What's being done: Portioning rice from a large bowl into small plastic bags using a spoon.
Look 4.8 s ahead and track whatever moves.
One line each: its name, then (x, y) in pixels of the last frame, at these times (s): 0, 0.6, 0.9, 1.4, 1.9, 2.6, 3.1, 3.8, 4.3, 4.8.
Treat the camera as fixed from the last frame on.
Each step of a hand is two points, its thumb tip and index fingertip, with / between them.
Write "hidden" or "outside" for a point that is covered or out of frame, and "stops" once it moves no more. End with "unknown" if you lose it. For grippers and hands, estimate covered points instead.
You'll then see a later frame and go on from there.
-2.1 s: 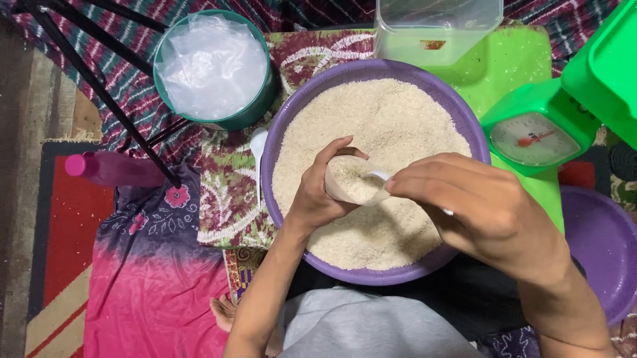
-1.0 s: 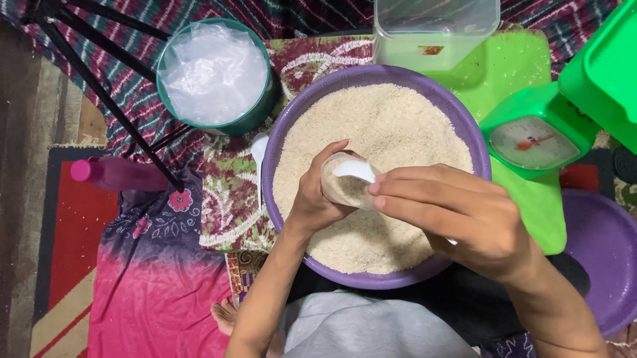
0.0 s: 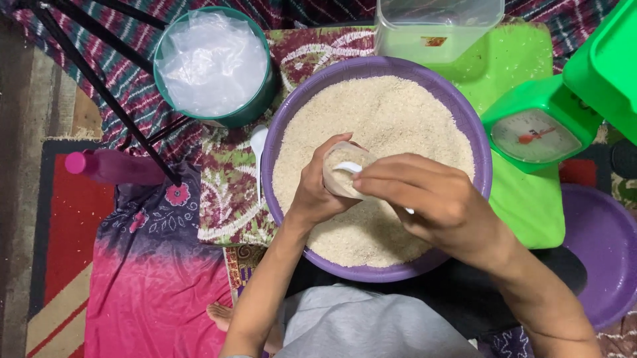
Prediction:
white plastic spoon: (360, 170) (467, 144) (376, 194) (370, 184) (443, 189) (425, 184) (428, 178) (432, 172) (465, 151) (378, 192)
small clear plastic bag of rice: (346, 171) (327, 155) (311, 153) (319, 157) (319, 154) (323, 167) (327, 164) (325, 153) (343, 165) (348, 168)
left hand: (371, 195)/(347, 136) (359, 170)/(310, 119) (340, 148)/(277, 116) (350, 154)/(283, 119) (350, 157)/(292, 117) (359, 155)/(298, 124) (358, 157)/(304, 125) (353, 164)/(296, 114) (372, 183)/(326, 129) (377, 193)/(343, 134)
right hand: (380, 202)/(358, 183) (496, 144)/(511, 135) (386, 193)/(384, 193) (377, 184)/(374, 184) (452, 189)/(453, 178) (446, 180)/(444, 176) (451, 173)/(449, 170) (447, 166)/(447, 163) (497, 145)/(502, 135) (411, 238)/(383, 217)

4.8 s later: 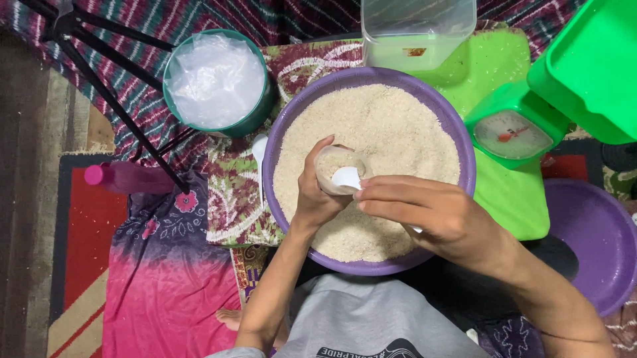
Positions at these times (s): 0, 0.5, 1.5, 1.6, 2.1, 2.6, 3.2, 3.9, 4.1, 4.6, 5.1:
white plastic spoon: (358, 185) (341, 168) (344, 174) (346, 175) (345, 182) (351, 177) (358, 189) (349, 188) (346, 174) (440, 153) (377, 207)
small clear plastic bag of rice: (338, 169) (334, 171) (334, 174) (334, 174) (331, 176) (329, 178) (334, 175) (334, 173) (334, 176) (323, 167) (355, 176)
left hand: (367, 191)/(331, 138) (366, 193)/(333, 138) (365, 193)/(331, 145) (364, 193)/(331, 145) (362, 193)/(328, 147) (362, 195)/(326, 147) (365, 194)/(328, 146) (363, 193)/(326, 145) (366, 196)/(330, 144) (352, 183)/(311, 136) (377, 201)/(349, 138)
right hand: (389, 224)/(363, 206) (381, 203)/(348, 181) (378, 208)/(350, 191) (376, 208)/(348, 191) (374, 214)/(347, 195) (375, 212)/(354, 193) (388, 225)/(364, 204) (379, 203)/(357, 184) (378, 203)/(351, 184) (448, 158)/(456, 148) (396, 159)/(412, 117)

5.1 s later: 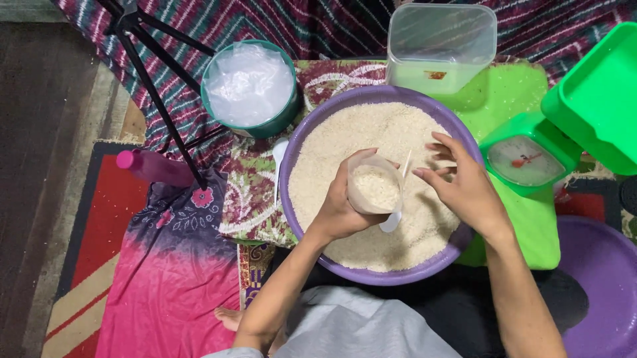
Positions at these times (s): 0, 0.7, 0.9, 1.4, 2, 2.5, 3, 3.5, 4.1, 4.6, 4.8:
small clear plastic bag of rice: (375, 186) (401, 180) (394, 181) (379, 173) (406, 181) (411, 189) (408, 180) (399, 167) (402, 167) (407, 164) (407, 165)
left hand: (394, 213)/(373, 150) (396, 219)/(392, 153) (391, 213)/(388, 158) (386, 204)/(375, 154) (402, 217)/(390, 138) (405, 216)/(403, 148) (407, 214)/(393, 142) (410, 199)/(395, 140) (417, 198)/(394, 116) (421, 198)/(396, 118) (430, 202)/(406, 114)
right hand: (415, 175)/(434, 138) (382, 219)/(393, 173) (380, 219)/(384, 178) (381, 228)/(401, 135) (389, 219)/(403, 149) (401, 220)/(408, 176) (426, 211)/(426, 181) (430, 189)/(425, 182) (385, 217)/(403, 142) (388, 203)/(403, 144) (377, 213)/(407, 133)

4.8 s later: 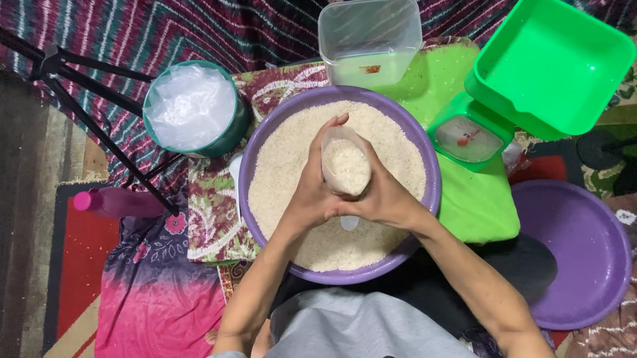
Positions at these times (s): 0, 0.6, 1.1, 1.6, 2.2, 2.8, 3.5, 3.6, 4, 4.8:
small clear plastic bag of rice: (346, 163) (358, 161) (444, 159) outside (619, 51) (616, 54) (623, 49) (624, 48) (616, 56) (618, 55)
left hand: (372, 196)/(334, 114) (370, 196)/(366, 145) (441, 194)/(431, 104) (561, 101)/outside (550, 104)/outside (531, 109)/outside (537, 108)/outside (539, 108)/outside (541, 109)/outside (545, 109)/outside
right hand: (327, 214)/(344, 131) (354, 211)/(365, 133) (428, 205)/(445, 146) (585, 92)/outside (554, 101)/outside (551, 101)/outside (553, 104)/outside (552, 105)/outside (551, 106)/outside (551, 107)/outside

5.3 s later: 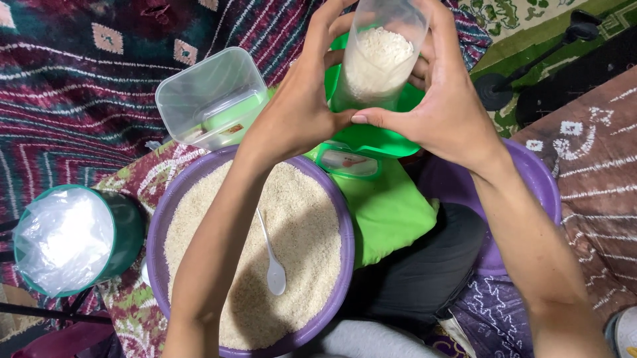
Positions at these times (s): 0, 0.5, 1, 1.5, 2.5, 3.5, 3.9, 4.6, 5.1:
small clear plastic bag of rice: (381, 57) (379, 60) (380, 62) (374, 65) (189, 192) (169, 183) (200, 182) (139, 94) (141, 75)
left hand: (365, 122)/(352, 1) (366, 121)/outside (367, 119)/outside (362, 118)/(351, 2) (207, 243)/(89, 157) (201, 210)/(101, 186) (207, 224)/(125, 178) (171, 132)/(113, 80) (169, 106)/(98, 57)
right hand: (366, 125)/(407, 1) (365, 125)/outside (364, 123)/outside (362, 123)/(400, 1) (229, 233)/(169, 148) (207, 238)/(198, 164) (217, 230)/(214, 161) (168, 137)/(144, 70) (171, 112)/(146, 56)

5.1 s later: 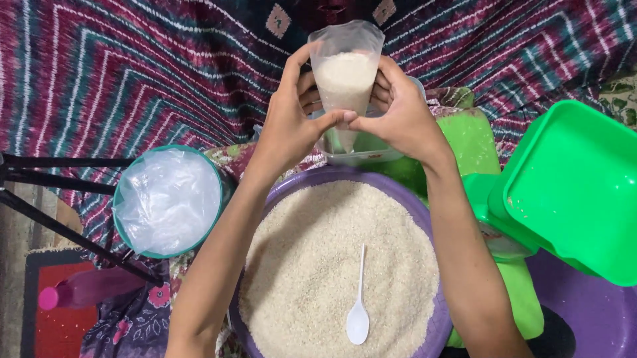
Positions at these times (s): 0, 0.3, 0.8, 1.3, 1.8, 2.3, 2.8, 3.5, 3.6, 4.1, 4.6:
white plastic spoon: (360, 294) (360, 294) (360, 294) (360, 294) (360, 294) (360, 294) (360, 294) (360, 294) (360, 294) (363, 272) (368, 286)
small clear plastic bag of rice: (345, 80) (340, 92) (335, 104) (335, 107) (337, 108) (335, 119) (336, 127) stops
left hand: (351, 121)/(319, 44) (350, 123)/(320, 53) (338, 130)/(316, 60) (331, 134)/(322, 53) (336, 136)/(313, 54) (328, 126)/(328, 111) (333, 132)/(327, 126) (288, 290)/(321, 214) (288, 319)/(380, 266) (293, 307)/(295, 322) (272, 299)/(284, 312)
right hand: (346, 126)/(357, 60) (334, 132)/(347, 78) (337, 137)/(339, 92) (342, 139)/(339, 95) (337, 144)/(342, 92) (344, 104)/(342, 67) (342, 122)/(341, 104) (343, 357)/(334, 303) (315, 357)/(311, 322) (364, 248)/(369, 232) (386, 271)/(381, 261)

